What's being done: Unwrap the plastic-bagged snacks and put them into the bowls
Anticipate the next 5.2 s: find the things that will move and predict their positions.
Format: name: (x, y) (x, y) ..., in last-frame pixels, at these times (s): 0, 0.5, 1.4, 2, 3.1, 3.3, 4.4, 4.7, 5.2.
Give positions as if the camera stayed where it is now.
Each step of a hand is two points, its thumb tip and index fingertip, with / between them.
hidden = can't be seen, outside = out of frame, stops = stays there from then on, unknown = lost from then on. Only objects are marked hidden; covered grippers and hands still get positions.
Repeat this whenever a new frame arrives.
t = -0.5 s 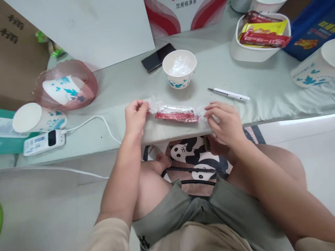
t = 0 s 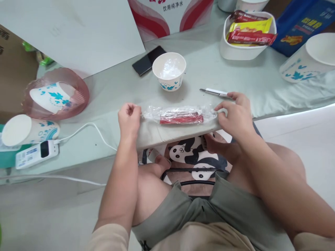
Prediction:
clear plastic wrap: (179, 114) (178, 116) (160, 112) (160, 102) (174, 95) (180, 92) (157, 74) (129, 71) (114, 80)
bunch of red and silver snack packets: (181, 117) (179, 119) (167, 125) (174, 112) (181, 99) (181, 99) (179, 105) (180, 99) (188, 94)
left hand: (143, 108)/(140, 110) (158, 111)/(155, 112) (128, 78)/(138, 98) (110, 70)/(130, 87) (158, 96)/(154, 96) (160, 98)/(158, 102) (117, 71)/(144, 85) (83, 67)/(116, 83) (73, 81)/(90, 92)
right hand: (221, 112)/(215, 111) (202, 119)/(197, 115) (178, 122)/(164, 111) (189, 106)/(178, 99) (205, 81)/(198, 68) (206, 77)/(203, 50) (174, 100)/(179, 95) (174, 98)/(185, 87) (183, 98)/(197, 71)

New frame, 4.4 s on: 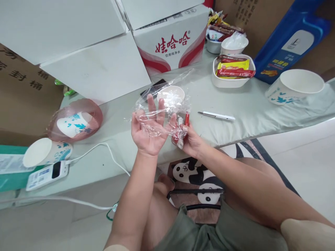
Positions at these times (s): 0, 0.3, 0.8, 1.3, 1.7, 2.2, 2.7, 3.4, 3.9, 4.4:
clear plastic wrap: (163, 108) (143, 108) (130, 113) (127, 121) (130, 120) (133, 115) (136, 108) (139, 113) (155, 137) (171, 131)
bunch of red and silver snack packets: (182, 128) (182, 123) (188, 119) (180, 124) (180, 121) (193, 119) (237, 49) (231, 60) (233, 66) (233, 66)
left hand: (134, 109)/(154, 116) (112, 109)/(133, 116) (101, 116)/(113, 123) (110, 120)/(116, 127) (113, 118)/(119, 124) (115, 114)/(121, 118) (118, 109)/(122, 112) (115, 103)/(120, 108) (142, 121)/(147, 125) (144, 115)/(158, 121)
right hand: (177, 125)/(181, 118) (177, 123)/(186, 112) (184, 122)/(195, 100) (191, 127)/(182, 115) (171, 126)/(177, 117) (195, 130)/(191, 109) (236, 56)/(238, 40) (231, 66)/(233, 48) (176, 130)/(179, 113) (186, 121)/(190, 121)

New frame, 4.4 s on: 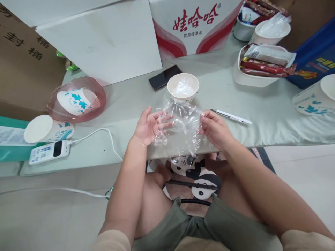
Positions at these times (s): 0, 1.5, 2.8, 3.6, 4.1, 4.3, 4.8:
clear plastic wrap: (179, 128) (188, 124) (173, 132) (183, 139) (185, 145) (186, 151) (202, 140)
left hand: (151, 105)/(166, 114) (157, 119)/(160, 123) (141, 124)/(140, 129) (156, 119)/(149, 122) (147, 129)/(141, 122) (158, 125)/(154, 120) (190, 121)/(182, 124)
right hand: (199, 119)/(202, 119) (222, 119)/(227, 103) (218, 157)/(225, 163) (213, 123)/(215, 125) (220, 120)/(221, 127) (218, 129)/(218, 135) (244, 111)/(238, 113)

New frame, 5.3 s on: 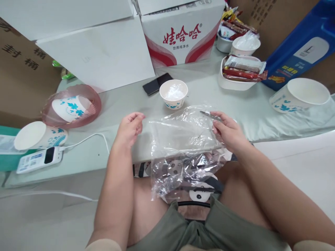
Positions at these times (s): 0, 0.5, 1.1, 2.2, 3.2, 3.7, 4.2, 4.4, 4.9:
clear plastic wrap: (184, 146) (186, 141) (187, 136) (189, 138) (187, 135) (185, 134) (182, 130) (182, 130) (198, 136)
left hand: (146, 114)/(142, 117) (160, 118)/(158, 125) (162, 121)/(156, 122) (158, 120)/(154, 119) (147, 112)/(146, 114) (153, 126)/(142, 113) (172, 154)/(183, 146) (171, 152)/(175, 155) (166, 148)/(170, 159)
right hand: (210, 121)/(210, 114) (213, 118)/(214, 113) (216, 115)/(218, 111) (217, 115)/(220, 112) (218, 115)/(221, 112) (220, 127)/(219, 118) (199, 130)/(199, 130) (200, 132)/(197, 129) (252, 107)/(260, 91)

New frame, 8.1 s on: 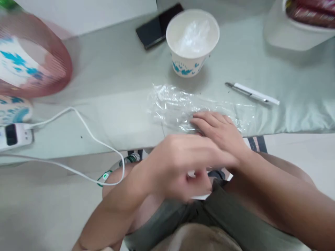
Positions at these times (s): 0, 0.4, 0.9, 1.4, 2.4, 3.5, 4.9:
clear plastic wrap: (196, 114) (195, 111) (187, 117) (195, 132) (195, 138) (196, 127) (205, 105)
left hand: (198, 156)/(217, 159) (185, 118)/(191, 118) (197, 106)/(188, 107) (195, 101)/(185, 106) (192, 106)/(184, 106) (176, 97)/(179, 101) (192, 104)/(175, 103)
right hand: (198, 130)/(190, 123) (222, 122)/(218, 105) (211, 117)/(213, 80) (214, 108)/(216, 104) (216, 108)/(208, 107) (256, 84)/(255, 74) (262, 73)/(246, 83)

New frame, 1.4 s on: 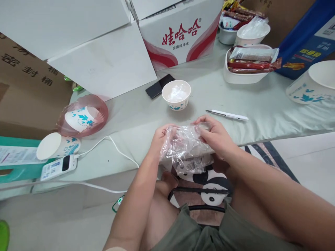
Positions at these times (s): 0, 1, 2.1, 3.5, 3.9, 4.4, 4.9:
clear plastic wrap: (186, 146) (185, 149) (185, 142) (189, 128) (188, 131) (192, 130) (191, 132)
left hand: (180, 127)/(178, 130) (178, 130)/(176, 130) (170, 126)/(173, 128) (179, 129)/(171, 129) (178, 131)/(170, 130) (180, 131)/(172, 131) (185, 136)/(184, 130)
right hand: (194, 129)/(197, 126) (195, 129)/(191, 129) (213, 113)/(213, 108) (217, 106)/(214, 111) (208, 112)/(208, 117) (222, 104)/(221, 106) (199, 128)/(201, 127)

